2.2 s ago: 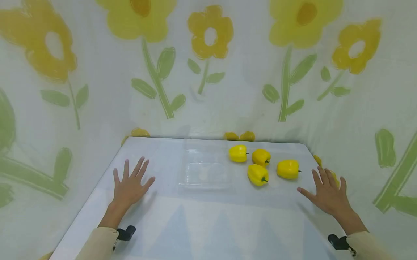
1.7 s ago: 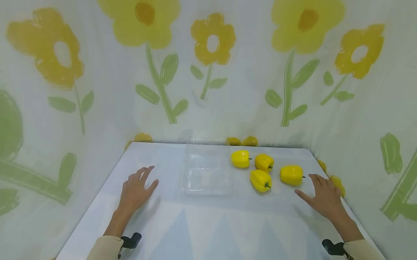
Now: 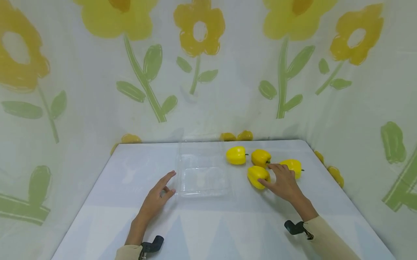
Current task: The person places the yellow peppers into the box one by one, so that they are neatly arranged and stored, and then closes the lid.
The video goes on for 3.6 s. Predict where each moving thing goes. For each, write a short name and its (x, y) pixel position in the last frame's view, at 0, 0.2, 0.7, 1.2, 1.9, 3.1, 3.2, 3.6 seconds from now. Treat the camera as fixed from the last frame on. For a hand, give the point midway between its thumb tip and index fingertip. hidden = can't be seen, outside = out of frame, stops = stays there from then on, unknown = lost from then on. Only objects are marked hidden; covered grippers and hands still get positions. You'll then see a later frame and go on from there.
yellow bell pepper: (258, 176) (258, 176) (257, 175) (256, 171) (250, 165) (236, 159) (235, 159) (230, 160)
right hand: (262, 173) (260, 173) (259, 173) (258, 169) (252, 164) (237, 159) (236, 159) (231, 159)

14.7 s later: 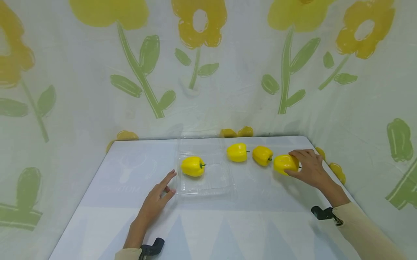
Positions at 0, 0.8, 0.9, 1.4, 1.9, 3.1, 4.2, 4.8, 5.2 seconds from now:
yellow bell pepper: (286, 165) (271, 161) (269, 161) (261, 160) (251, 157) (237, 154) (220, 155) (217, 160) (216, 163)
right hand: (287, 163) (274, 160) (272, 160) (262, 158) (251, 156) (236, 154) (220, 156) (216, 161) (214, 163)

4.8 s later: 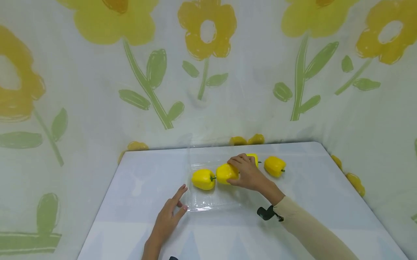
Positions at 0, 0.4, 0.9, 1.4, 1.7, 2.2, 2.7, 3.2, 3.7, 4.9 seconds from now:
right hand: (226, 173) (224, 175) (224, 175) (224, 175) (225, 173) (240, 168) (256, 164) (270, 164) (275, 165) (277, 166)

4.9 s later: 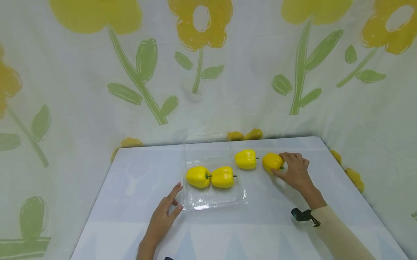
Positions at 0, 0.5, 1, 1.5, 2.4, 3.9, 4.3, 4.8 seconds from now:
yellow bell pepper: (272, 163) (272, 163) (268, 166) (261, 169) (238, 179) (212, 194) (206, 200) (196, 205)
right hand: (275, 163) (275, 164) (271, 166) (263, 169) (242, 173) (218, 181) (212, 185) (204, 189)

